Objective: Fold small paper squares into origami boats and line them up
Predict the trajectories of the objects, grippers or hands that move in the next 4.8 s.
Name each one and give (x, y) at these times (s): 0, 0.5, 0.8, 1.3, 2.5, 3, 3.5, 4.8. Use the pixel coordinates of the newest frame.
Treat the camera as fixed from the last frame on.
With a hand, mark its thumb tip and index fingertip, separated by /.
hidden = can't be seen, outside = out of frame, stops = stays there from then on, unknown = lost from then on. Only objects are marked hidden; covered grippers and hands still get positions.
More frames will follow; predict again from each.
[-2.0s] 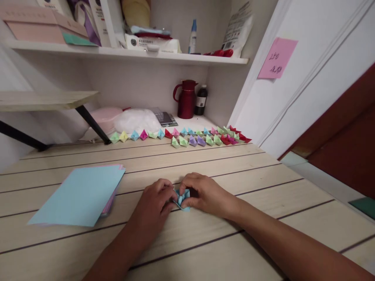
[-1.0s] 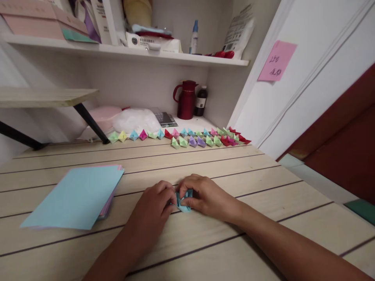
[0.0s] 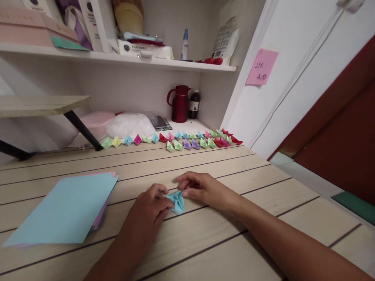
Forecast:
small light blue folded paper: (176, 201) (179, 194) (180, 192) (180, 193) (176, 197) (177, 197) (180, 198) (176, 203)
left hand: (164, 207)/(173, 212) (168, 204)/(179, 205) (166, 201)/(177, 200) (165, 200)/(180, 202) (169, 210)/(171, 211) (171, 208)/(172, 208) (173, 207)/(174, 208) (170, 210)/(169, 213)
right hand: (184, 196)/(176, 185) (186, 199)/(171, 188) (185, 197)/(174, 178) (185, 200)/(173, 178) (178, 204)/(179, 191) (181, 202)/(174, 180) (185, 205)/(174, 180) (177, 208)/(174, 205)

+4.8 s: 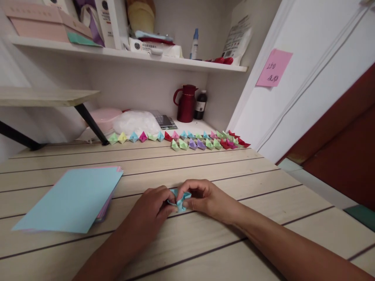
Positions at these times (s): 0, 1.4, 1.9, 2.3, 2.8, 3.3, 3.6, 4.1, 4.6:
small light blue folded paper: (180, 200) (181, 194) (184, 191) (182, 195) (181, 196) (184, 202) (181, 201) (162, 175) (168, 179)
left hand: (174, 207)/(173, 210) (179, 200)/(176, 202) (181, 198)/(180, 202) (178, 203)/(178, 205) (177, 205)/(176, 211) (172, 206)/(177, 207) (172, 206)/(174, 208) (155, 180)/(155, 181) (161, 183)/(164, 184)
right hand: (181, 205)/(179, 202) (182, 197)/(179, 188) (189, 194)/(181, 179) unknown

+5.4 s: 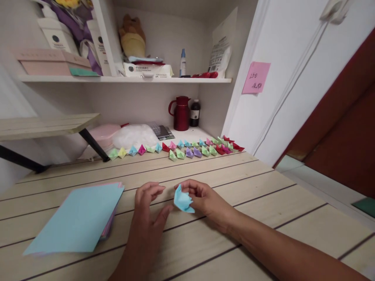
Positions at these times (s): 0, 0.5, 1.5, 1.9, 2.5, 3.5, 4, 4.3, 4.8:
small light blue folded paper: (183, 200) (188, 233) (183, 204) (185, 196) (182, 198) (179, 198) (186, 193) (184, 194) (181, 205)
left hand: (169, 204)/(164, 190) (156, 196)/(154, 189) (170, 203)/(170, 192) (175, 209)/(179, 200) (176, 205)/(175, 206) (172, 207)/(176, 198) (172, 205)/(178, 202) (171, 201)/(164, 188) (178, 204)/(180, 206)
right hand: (180, 201)/(176, 191) (184, 199)/(180, 197) (180, 189)/(183, 193) (184, 182)/(186, 188) (187, 181)/(187, 192) (177, 215)/(175, 181) (180, 207)/(184, 184) (179, 207)/(181, 175) (179, 213)/(170, 182)

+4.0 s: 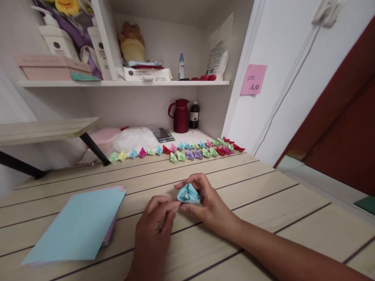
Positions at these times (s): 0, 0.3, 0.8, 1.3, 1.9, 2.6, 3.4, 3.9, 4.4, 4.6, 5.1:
small light blue folded paper: (189, 195) (187, 196) (185, 208) (174, 202) (175, 209) (174, 202) (182, 203) (182, 207) (176, 205) (176, 207) (173, 209)
left hand: (175, 208)/(181, 205) (174, 203)/(166, 190) (181, 207)/(183, 209) (171, 201)/(174, 203) (174, 203)/(179, 210) (175, 209)/(174, 203) (181, 207)/(174, 205) (180, 204)/(180, 212) (174, 203)/(175, 210) (176, 203)/(176, 219) (172, 202)/(171, 223)
right hand: (183, 210)/(187, 186) (182, 210)/(183, 177) (183, 217)/(173, 184) (182, 215)/(177, 196) (180, 214)/(177, 209) (180, 208)/(183, 202) (180, 206)/(181, 188) (181, 206)/(180, 189) (179, 203)/(186, 207) (180, 202)/(186, 209) (182, 211)/(173, 204)

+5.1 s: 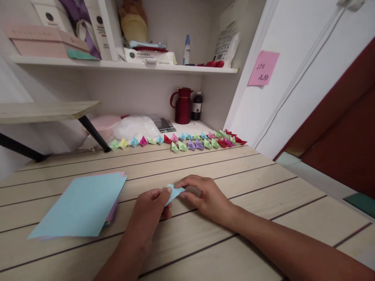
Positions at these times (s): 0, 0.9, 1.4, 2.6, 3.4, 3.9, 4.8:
small light blue folded paper: (174, 193) (182, 183) (183, 189) (186, 192) (180, 192) (177, 190) (176, 189)
left hand: (174, 187)/(172, 206) (185, 195)/(177, 183) (179, 191)/(177, 201) (179, 190)/(182, 191) (185, 197)/(185, 184) (176, 189)/(179, 190) (173, 191)/(173, 197)
right hand: (183, 196)/(174, 189) (184, 192)/(183, 190) (188, 179)/(181, 181) (190, 194)/(187, 192) (185, 190)/(181, 191) (185, 186)/(180, 174) (177, 197)/(178, 189)

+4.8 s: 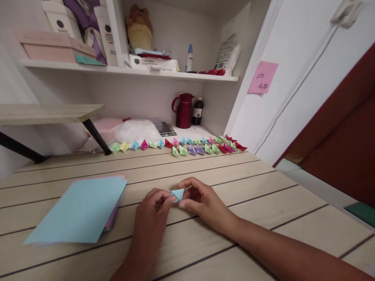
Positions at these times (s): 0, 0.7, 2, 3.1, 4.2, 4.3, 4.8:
small light blue folded paper: (178, 194) (184, 205) (181, 203) (183, 202) (178, 198) (178, 198) (183, 202)
left hand: (175, 197)/(174, 203) (176, 204)/(185, 203) (177, 201)/(180, 201) (178, 202)/(180, 207) (172, 199)/(174, 199) (172, 199)/(174, 199) (177, 202)/(182, 205)
right hand: (179, 204)/(180, 195) (193, 202)/(187, 208) (184, 200)/(183, 201) (187, 201)/(186, 202) (184, 199)/(180, 193) (184, 199)/(181, 196) (187, 201)/(186, 203)

